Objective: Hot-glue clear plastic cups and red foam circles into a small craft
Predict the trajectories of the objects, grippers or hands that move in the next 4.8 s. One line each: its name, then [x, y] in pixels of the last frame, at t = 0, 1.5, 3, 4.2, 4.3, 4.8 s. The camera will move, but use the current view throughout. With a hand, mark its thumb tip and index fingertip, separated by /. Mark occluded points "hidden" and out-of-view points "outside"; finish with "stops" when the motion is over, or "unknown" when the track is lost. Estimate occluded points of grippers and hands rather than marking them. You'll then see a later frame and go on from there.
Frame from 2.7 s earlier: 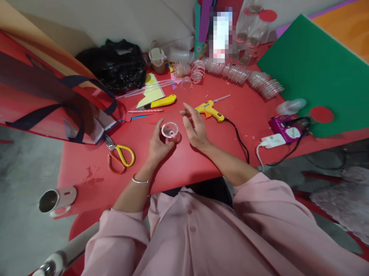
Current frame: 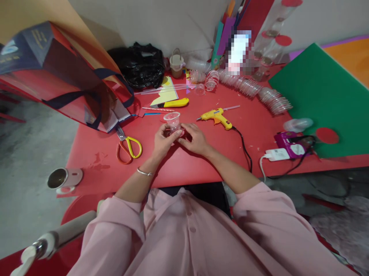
glued clear plastic cup assembly: [174, 123] [181, 125] [182, 130] [181, 129] [181, 129] [178, 124]
right hand: [177, 140]/[176, 125] [181, 135]/[185, 113] [179, 137]/[184, 113] [178, 138]/[184, 113] [178, 138]/[183, 113] [178, 138]/[180, 117]

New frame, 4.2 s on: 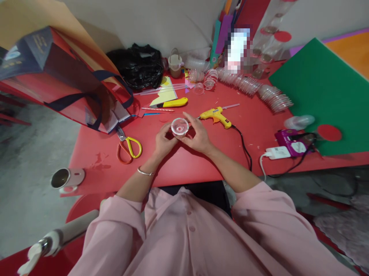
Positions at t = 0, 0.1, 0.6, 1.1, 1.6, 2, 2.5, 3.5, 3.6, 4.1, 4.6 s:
glued clear plastic cup assembly: [180, 128] [180, 128] [177, 124] [172, 121] [173, 121] [173, 122] [174, 123] [178, 128] [179, 131] [176, 135] [175, 134]
left hand: [182, 134]/[179, 125] [183, 134]/[178, 125] [181, 133]/[176, 126] [178, 130]/[176, 126] [178, 129]/[177, 127] [178, 129]/[177, 126] [179, 131]/[177, 126] [178, 137]/[178, 126] [172, 136]/[175, 125] [167, 127]/[164, 120] [168, 120]/[167, 120]
right hand: [176, 137]/[182, 113] [176, 137]/[182, 113] [176, 138]/[179, 116] [176, 136]/[176, 121] [176, 137]/[176, 121] [176, 136]/[176, 120] [175, 138]/[176, 123] [177, 139]/[176, 128] [176, 140]/[176, 129] [175, 143]/[175, 136] [176, 142]/[174, 131]

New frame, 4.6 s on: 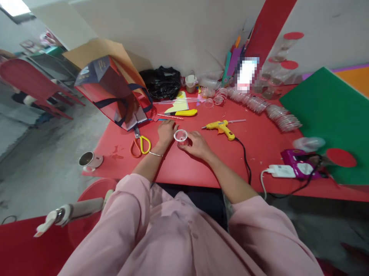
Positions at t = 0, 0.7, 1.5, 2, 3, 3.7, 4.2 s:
glued clear plastic cup assembly: [181, 138] [181, 138] [181, 139] [181, 139] [182, 138] [173, 145] [173, 145]
left hand: [177, 126]/[176, 127] [169, 124]/[170, 123] [165, 128]/[165, 126] [167, 128]/[165, 125] [169, 126]/[167, 132] [171, 129]/[170, 130] [166, 122]/[167, 132]
right hand: [180, 145]/[181, 136] [180, 146]/[181, 138] [182, 144]/[186, 126] [191, 132]/[187, 125] [180, 145]/[182, 130] [184, 140]/[179, 132] [169, 128]/[175, 121]

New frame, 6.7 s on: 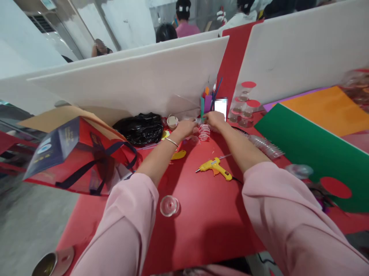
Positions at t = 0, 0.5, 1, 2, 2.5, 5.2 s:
single clear plastic cup: hidden hidden hidden [205, 117] [169, 152] hidden
right hand: [207, 121]/[204, 118] [203, 118]/[203, 119] [204, 119]/[203, 120] [212, 119]/[209, 119] [179, 155]/[174, 151] unknown

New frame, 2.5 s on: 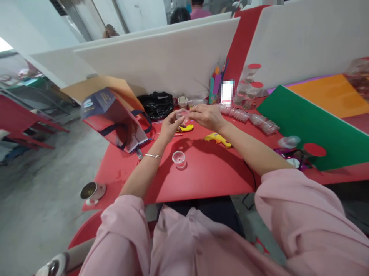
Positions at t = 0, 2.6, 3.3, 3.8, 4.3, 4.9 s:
single clear plastic cup: [182, 115] hidden hidden [137, 119] [187, 146] [187, 150]
left hand: [186, 117]/[183, 112] [119, 134]/[121, 133] unknown

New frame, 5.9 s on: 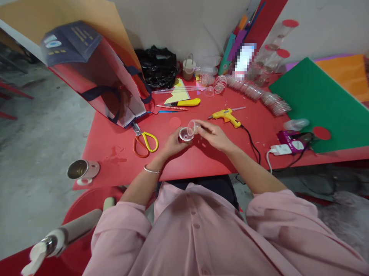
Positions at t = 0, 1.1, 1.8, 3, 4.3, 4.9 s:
left hand: [192, 142]/[189, 133] [192, 141]/[190, 131] [191, 141]/[189, 133] [190, 142]/[190, 133] [136, 106]/[123, 95] [188, 142]/[181, 127]
right hand: [196, 129]/[191, 122] [191, 129]/[184, 121] [190, 129]/[184, 123] [191, 121]/[186, 113] [206, 116]/[200, 115] [215, 112]/[209, 110]

